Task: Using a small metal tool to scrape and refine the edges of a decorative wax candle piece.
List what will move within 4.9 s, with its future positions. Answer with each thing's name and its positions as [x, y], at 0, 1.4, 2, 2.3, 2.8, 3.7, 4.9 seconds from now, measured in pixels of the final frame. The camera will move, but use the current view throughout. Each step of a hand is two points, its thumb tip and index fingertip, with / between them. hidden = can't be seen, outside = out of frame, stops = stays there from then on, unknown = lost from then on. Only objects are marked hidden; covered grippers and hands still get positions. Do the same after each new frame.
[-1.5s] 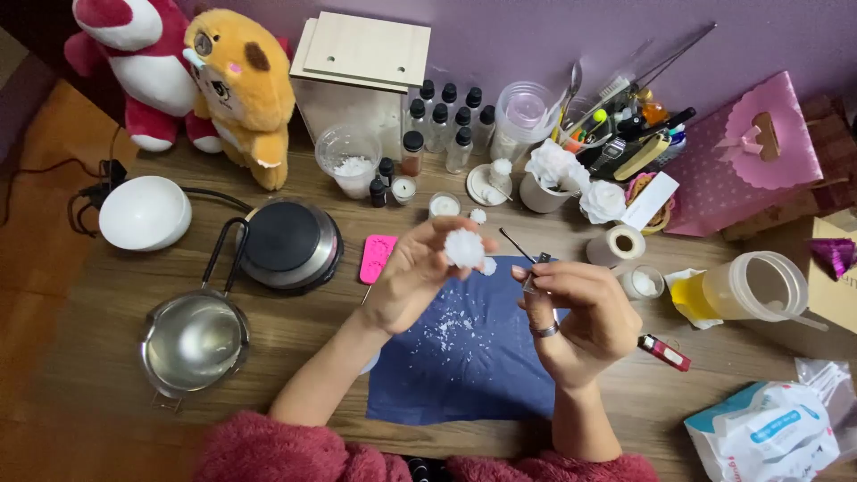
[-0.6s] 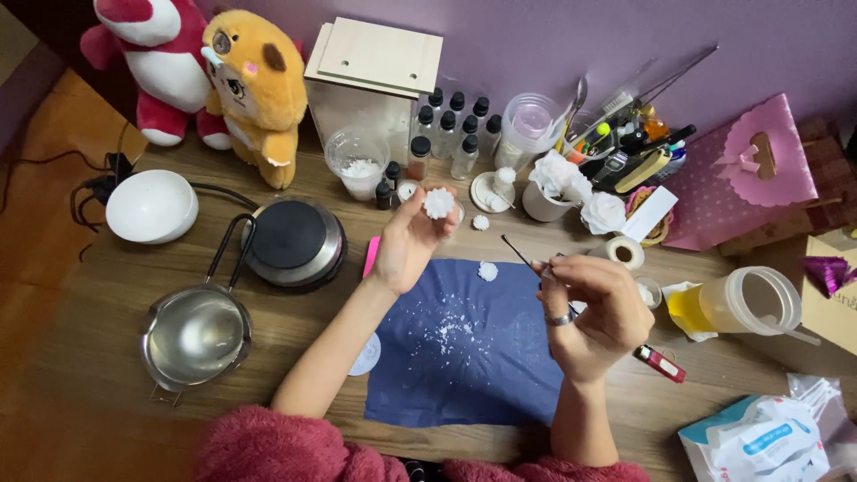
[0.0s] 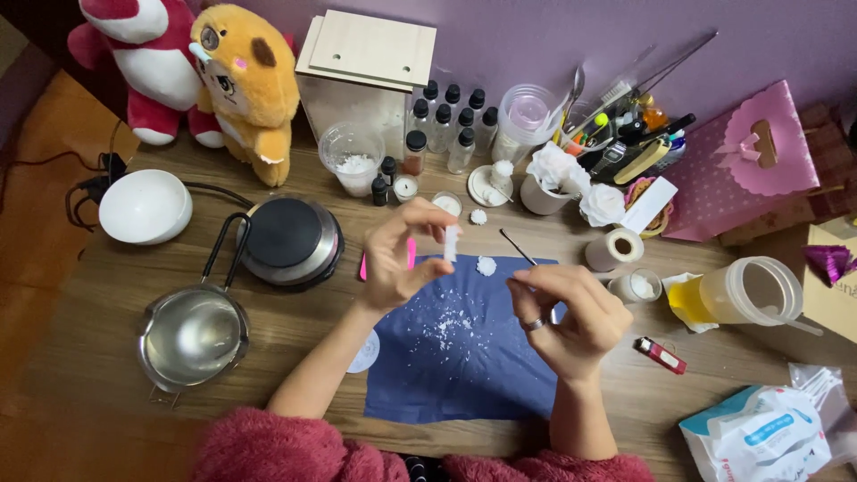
white wax flower: [450, 242] [471, 277] [468, 300] [474, 308] [476, 303] [474, 303] [464, 297]
thin metal blade: [530, 287] [511, 296] [527, 310] [526, 315] [525, 317] [554, 293] [517, 321]
left hand: [462, 276]/[458, 221] [475, 305]/[472, 247] [466, 327]/[472, 278] [466, 334]/[480, 290] [467, 325]/[477, 285] [465, 321]/[477, 285] [476, 317]/[445, 278]
right hand: [514, 273]/[518, 277] [528, 295]/[502, 298] [510, 319]/[512, 317] [506, 319]/[510, 323] [510, 318]/[507, 324] [545, 295]/[533, 301] [514, 317]/[516, 311]

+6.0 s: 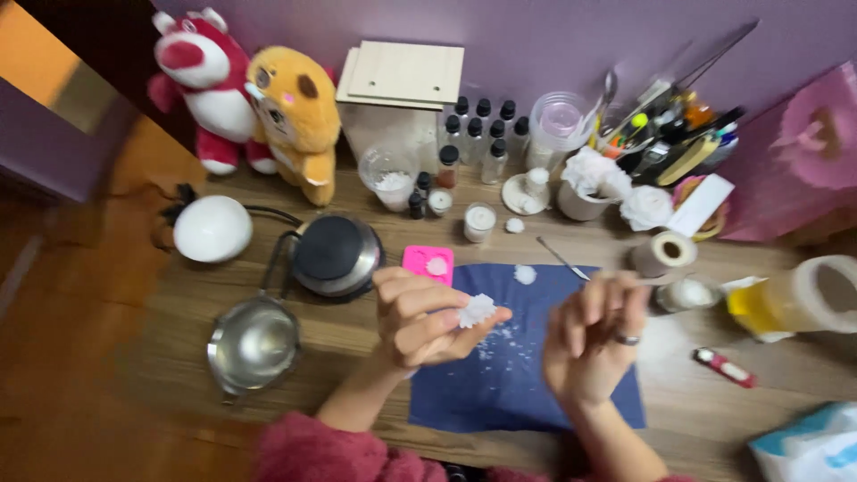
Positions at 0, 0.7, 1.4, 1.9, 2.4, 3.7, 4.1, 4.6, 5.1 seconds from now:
white wax flower: [475, 311] [430, 256] [430, 259] [436, 262] [459, 246] [526, 196] [486, 266] [477, 291] [488, 307]
thin metal blade: hidden [739, 241] [746, 339] [800, 336] [817, 321] hidden [552, 320] [532, 318] [532, 318]
pink-handled makeup brush: [591, 306] [591, 306] [591, 306] [591, 306] [591, 306] [591, 306] [591, 306] [579, 309] [524, 336]
left hand: [498, 306]/[460, 323] [455, 262]/[403, 254] [439, 268]/[423, 239] [442, 271]/[436, 247] [464, 257]/[459, 232] [522, 210]/[532, 178] [490, 278]/[486, 246] [481, 303]/[471, 277] [486, 320]/[488, 295]
right hand: [647, 289]/[614, 303] [734, 240]/[703, 239] [745, 302]/[714, 297] [772, 313]/[741, 306] [798, 312]/[762, 302] [587, 268]/[587, 274] [548, 320]/[554, 322] [573, 317]/[586, 317] [522, 345]/[525, 342]

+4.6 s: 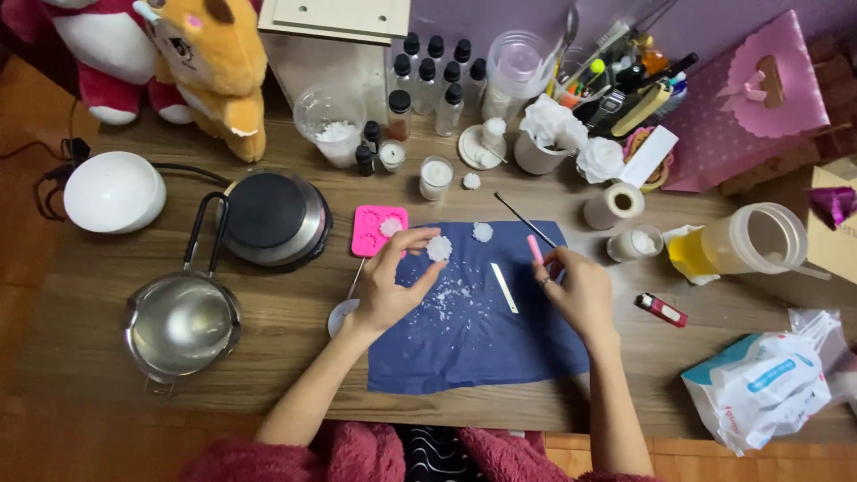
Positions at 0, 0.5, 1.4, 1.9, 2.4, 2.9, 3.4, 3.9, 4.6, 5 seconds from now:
white wax flower: [439, 248] [451, 264] [445, 262] [444, 265] [438, 268] [437, 263] [433, 260] [434, 260] [423, 248] [420, 246]
pink-handled makeup brush: [540, 260] [476, 267] [528, 254] [528, 260] [523, 255] [508, 253] [517, 246] [518, 243] [458, 270] [444, 280]
left hand: [444, 261]/[433, 234] [448, 277]/[451, 251] [446, 269]/[450, 249] [446, 270]/[446, 250] [442, 270]/[446, 251] [442, 266]/[445, 256] [441, 263]/[435, 259] [440, 263]/[437, 258] [426, 250]/[420, 240] [423, 252]/[425, 236]
right hand: [533, 268]/[544, 268] [488, 301]/[490, 297] [506, 298]/[501, 295] [499, 306]/[494, 300] [506, 293]/[504, 289] [497, 284]/[497, 283] [495, 283]/[491, 281] [493, 290]/[486, 284] [465, 290]/[460, 286] [478, 298]/[471, 288]

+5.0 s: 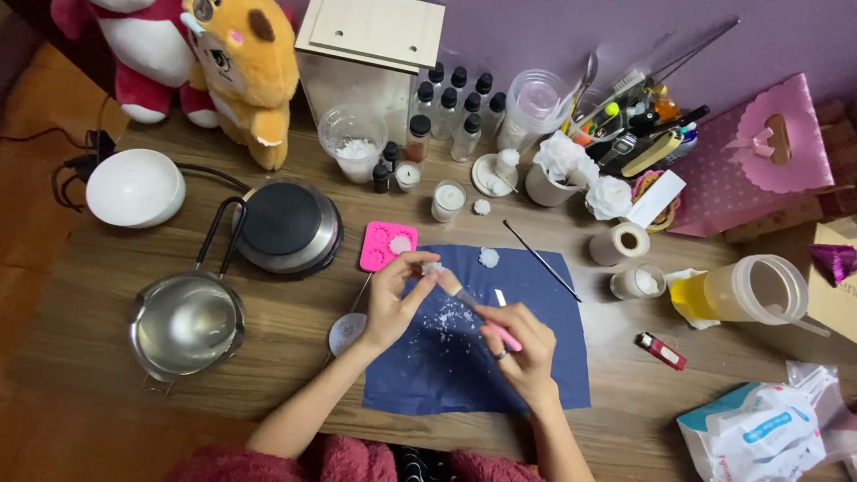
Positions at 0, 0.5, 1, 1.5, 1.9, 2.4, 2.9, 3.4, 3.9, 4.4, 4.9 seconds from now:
white wax flower: [433, 268] [438, 277] [437, 273] [443, 278] [442, 278] [439, 278] [430, 259] [436, 266] [450, 283] [441, 272] [434, 274]
pink-handled makeup brush: [479, 311] [498, 316] [470, 328] [466, 331] [465, 331] [470, 330] [472, 326] [480, 321] [511, 304] [485, 322] [480, 332]
left hand: [435, 274]/[438, 259] [444, 280]/[439, 268] [441, 276]/[435, 261] [446, 280]/[437, 266] [445, 280]/[439, 266] [445, 278]/[438, 268] [433, 268]/[431, 247] [441, 279]/[434, 255] [450, 296]/[453, 272] [446, 285]/[436, 262] [448, 287]/[427, 270]
right hand: [485, 324]/[479, 314] [506, 348]/[502, 321] [476, 337]/[465, 329] [470, 337]/[460, 329] [470, 339]/[460, 332] [476, 337]/[465, 330] [478, 336]/[470, 329] [489, 332]/[479, 327] [520, 318]/[513, 308] [495, 334]/[486, 330] [494, 343]/[481, 339]

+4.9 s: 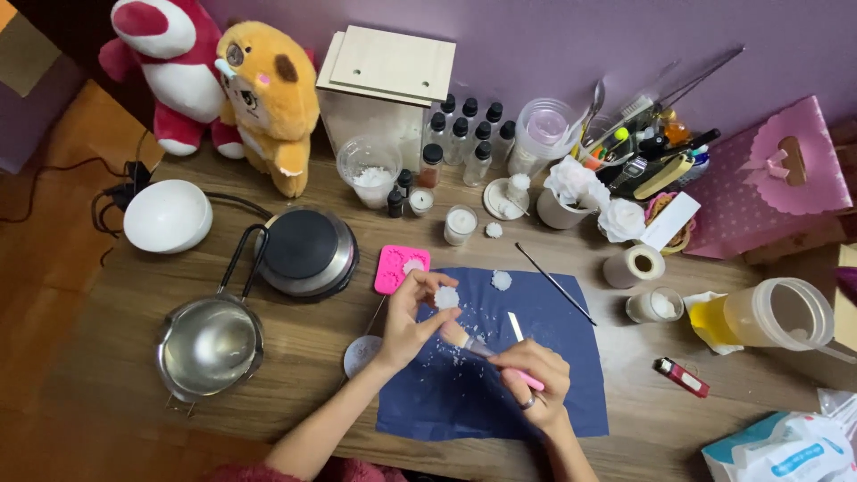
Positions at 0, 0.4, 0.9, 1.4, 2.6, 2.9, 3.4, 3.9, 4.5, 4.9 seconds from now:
white wax flower: [446, 297] [453, 303] [458, 305] [465, 308] [471, 302] [509, 205] [525, 175] stops
pink-handled makeup brush: [491, 356] [530, 323] [505, 326] [519, 317] [604, 361] [619, 376] [669, 370] [663, 359] [616, 371] [607, 378]
left hand: [460, 310]/[439, 293] [459, 313]/[454, 293] [459, 312]/[459, 296] [462, 321]/[459, 294] [469, 316]/[479, 285] [509, 219]/[518, 197] [525, 184]/[528, 168] [525, 185]/[517, 171] [448, 257]/[437, 257] [404, 274]/[405, 248]
right hand: [506, 368]/[493, 363] [537, 339]/[523, 331] [519, 348]/[507, 342] [515, 346]/[506, 345] [595, 364]/[577, 353] [591, 377]/[593, 366] [633, 393]/[633, 386] [612, 379]/[617, 390] [566, 366]/[569, 353] [528, 369]/[519, 309]

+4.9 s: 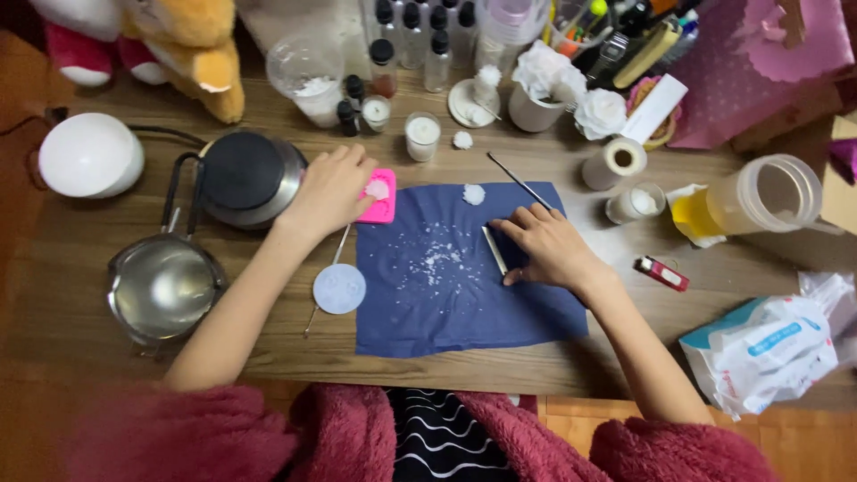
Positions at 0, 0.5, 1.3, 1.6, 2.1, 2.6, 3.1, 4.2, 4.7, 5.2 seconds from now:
thin metal blade: [495, 250] [495, 250] [491, 245] [491, 243] [500, 247] [495, 194] [495, 198] [489, 193] [508, 177] [495, 162]
white wax flower: [378, 189] [377, 190] [474, 227] [477, 217] [447, 191] [402, 208] [417, 185] [456, 152] [461, 180] [465, 182]
left hand: [370, 200]/[368, 171] [376, 204]/[372, 182] [474, 243]/[475, 223] [479, 233]/[477, 221] [457, 213]/[449, 177] [434, 230]/[414, 187] [442, 207]/[431, 166] [478, 196]/[463, 147] [467, 203]/[465, 171] [478, 223]/[484, 226]
right hand: [507, 283]/[495, 224] [504, 275]/[493, 226] [506, 272]/[484, 215] [500, 272]/[500, 223] [503, 254]/[504, 250] [517, 196]/[520, 194] [508, 196]/[505, 204] [522, 182]/[503, 187] [496, 165]/[482, 163] [492, 169]/[481, 170]

